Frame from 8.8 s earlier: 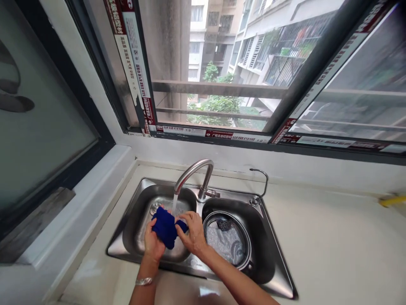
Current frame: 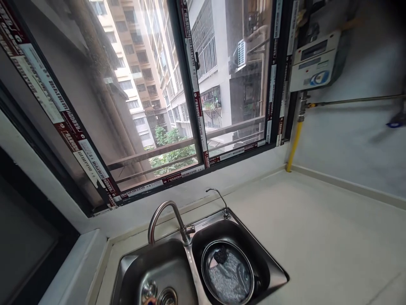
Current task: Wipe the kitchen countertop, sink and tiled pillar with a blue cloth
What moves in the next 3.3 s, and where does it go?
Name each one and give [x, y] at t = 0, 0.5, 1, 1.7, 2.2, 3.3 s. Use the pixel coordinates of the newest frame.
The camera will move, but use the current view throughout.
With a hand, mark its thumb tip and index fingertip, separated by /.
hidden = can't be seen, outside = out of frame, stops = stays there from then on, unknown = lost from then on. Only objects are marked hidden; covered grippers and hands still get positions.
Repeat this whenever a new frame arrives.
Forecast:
blue cloth: hidden hidden [315, 250] [354, 213] [380, 274] [404, 191]

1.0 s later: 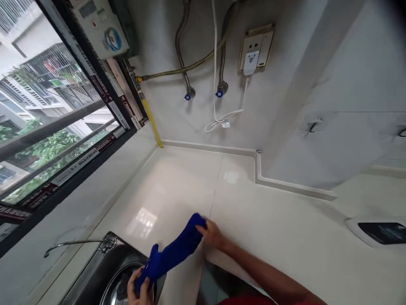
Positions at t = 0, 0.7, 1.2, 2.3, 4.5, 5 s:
blue cloth: [173, 253] [181, 204] [206, 230] [193, 177] [133, 202] [166, 160]
right hand: [197, 228]/[195, 224] [225, 182]/[227, 181] [261, 209]/[266, 204] [234, 172]/[237, 163] [130, 203]/[125, 198] [162, 161]/[162, 156]

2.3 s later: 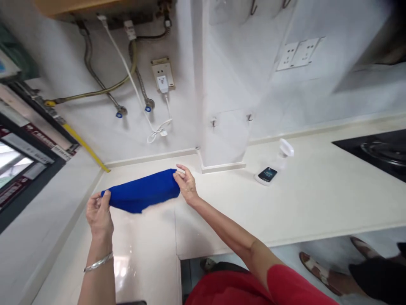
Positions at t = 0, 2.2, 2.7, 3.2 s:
blue cloth: [142, 191] [82, 255] [118, 186] [160, 175]
right hand: [173, 173]/[176, 166] [78, 258]/[69, 257] [113, 189]/[112, 183] [156, 176]/[156, 170]

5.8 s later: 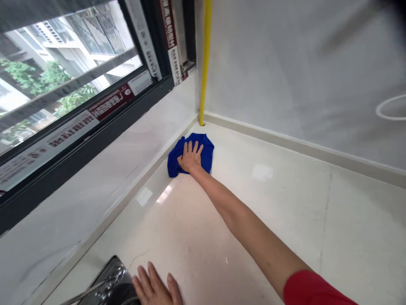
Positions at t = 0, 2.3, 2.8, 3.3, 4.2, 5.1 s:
blue cloth: [191, 155] outside [176, 246] outside outside hidden
right hand: [181, 156]/[187, 143] outside/[169, 298] [171, 249]/[166, 229] outside/[243, 304] outside unknown

